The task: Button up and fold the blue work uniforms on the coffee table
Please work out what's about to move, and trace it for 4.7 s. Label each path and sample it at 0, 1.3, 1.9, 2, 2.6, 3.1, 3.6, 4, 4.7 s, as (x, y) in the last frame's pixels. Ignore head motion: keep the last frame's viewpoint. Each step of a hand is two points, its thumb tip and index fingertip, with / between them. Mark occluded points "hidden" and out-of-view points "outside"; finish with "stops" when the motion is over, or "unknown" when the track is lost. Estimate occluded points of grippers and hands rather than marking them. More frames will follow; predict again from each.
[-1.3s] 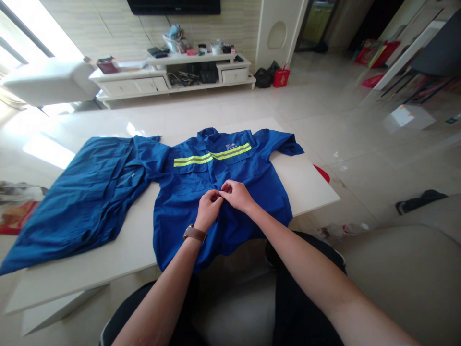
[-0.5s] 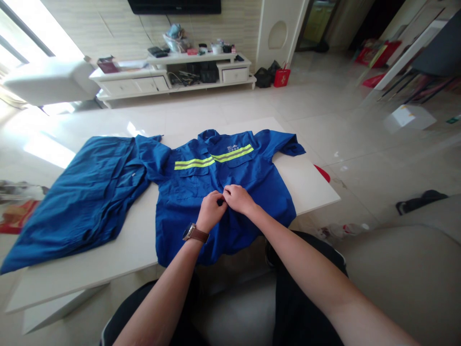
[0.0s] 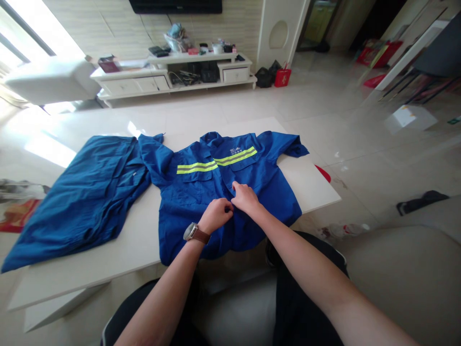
left hand: (229, 212)/(234, 213) (224, 216)/(233, 207) (226, 218)/(230, 202) (226, 216)/(229, 201) (220, 210)/(224, 205) (219, 207)/(224, 207) (221, 200)/(224, 201) stops
right hand: (236, 199)/(231, 190) (236, 200)/(235, 198) (235, 197)/(232, 192) (236, 195)/(232, 193) (238, 192)/(233, 191) (238, 199)/(234, 197) (233, 193)/(230, 193) (236, 191)/(233, 186) (229, 186)/(230, 185)

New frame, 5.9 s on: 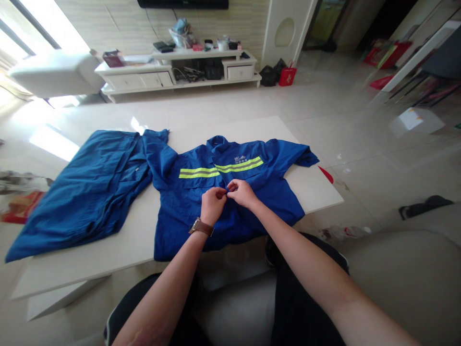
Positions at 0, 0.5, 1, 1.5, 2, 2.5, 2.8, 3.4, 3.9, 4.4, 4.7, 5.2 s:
blue work shirt with yellow reflective stripes: (226, 195) (226, 195) (226, 195) (226, 196) (226, 195) (226, 194) (224, 196) (226, 196) (226, 197) (230, 205) stops
left hand: (224, 197)/(227, 193) (223, 197)/(224, 192) (223, 196)/(224, 193) (229, 193)/(221, 190) (228, 195)/(220, 191) (227, 197)/(222, 190) (221, 198)/(225, 194) (225, 201)/(229, 199) (226, 211)/(230, 212) (232, 223)/(231, 225) (233, 224)/(232, 227) (228, 202)/(231, 197)
right hand: (230, 195)/(227, 190) (230, 192)/(229, 188) (230, 192)/(226, 188) (230, 194)/(225, 191) (229, 191)/(227, 187) (227, 192)/(228, 186) (224, 195)/(224, 190) (229, 198)/(227, 197) (231, 205)/(228, 204) (230, 206)/(222, 201) (233, 195)/(230, 196) (238, 192)/(236, 188)

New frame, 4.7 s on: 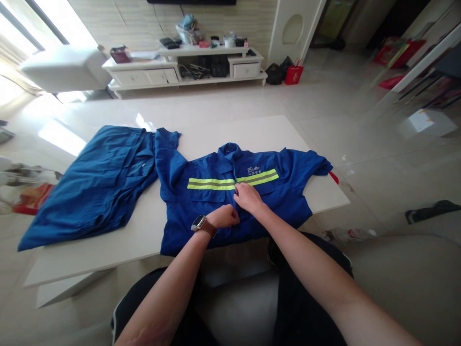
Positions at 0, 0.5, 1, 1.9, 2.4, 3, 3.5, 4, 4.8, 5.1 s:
left hand: (238, 222)/(237, 225) (233, 200)/(236, 195) (236, 191)/(238, 192) (231, 187)/(231, 189) (234, 188)/(234, 189) (234, 190)/(235, 191) (240, 190)/(234, 189) (235, 193)/(229, 187) unknown
right hand: (238, 193)/(235, 194) (243, 190)/(241, 186) (245, 190)/(245, 190) (242, 184)/(243, 181) (238, 186)/(241, 183) (239, 187)/(238, 184) (240, 191)/(234, 187) (237, 186)/(235, 184) (243, 194)/(240, 187) (244, 195)/(244, 186)

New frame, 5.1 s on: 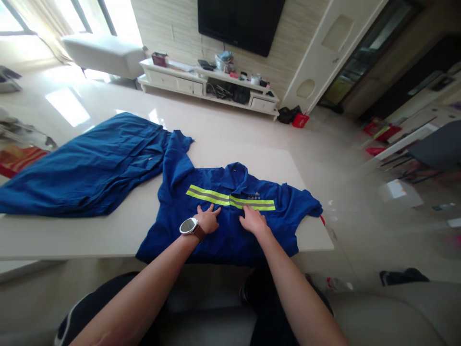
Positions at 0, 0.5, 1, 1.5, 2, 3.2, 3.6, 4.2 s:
blue work shirt with yellow reflective stripes: (227, 219) (226, 218) (225, 204) (228, 194) (223, 206) (230, 206) (237, 209) (231, 207)
left hand: (217, 224)/(221, 208) (213, 231)/(217, 219) (224, 240)/(229, 229) (221, 235)/(227, 229) (225, 240)/(231, 233) (237, 246)/(243, 236) (234, 245)/(242, 237) (235, 253)/(245, 244)
right hand: (239, 215)/(241, 206) (230, 208)/(237, 196) (232, 177)/(237, 169) (231, 167)/(236, 160) (234, 184)/(239, 175) (308, 184)/(311, 182) (335, 192)/(339, 189) (264, 203)/(256, 196)

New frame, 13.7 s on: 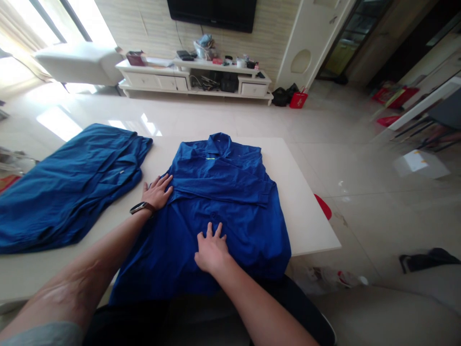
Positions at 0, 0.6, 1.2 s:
left hand: (173, 186)/(173, 176) (159, 192)/(158, 184) unknown
right hand: (197, 255)/(201, 233) (199, 252)/(199, 236) (283, 245)/(286, 247)

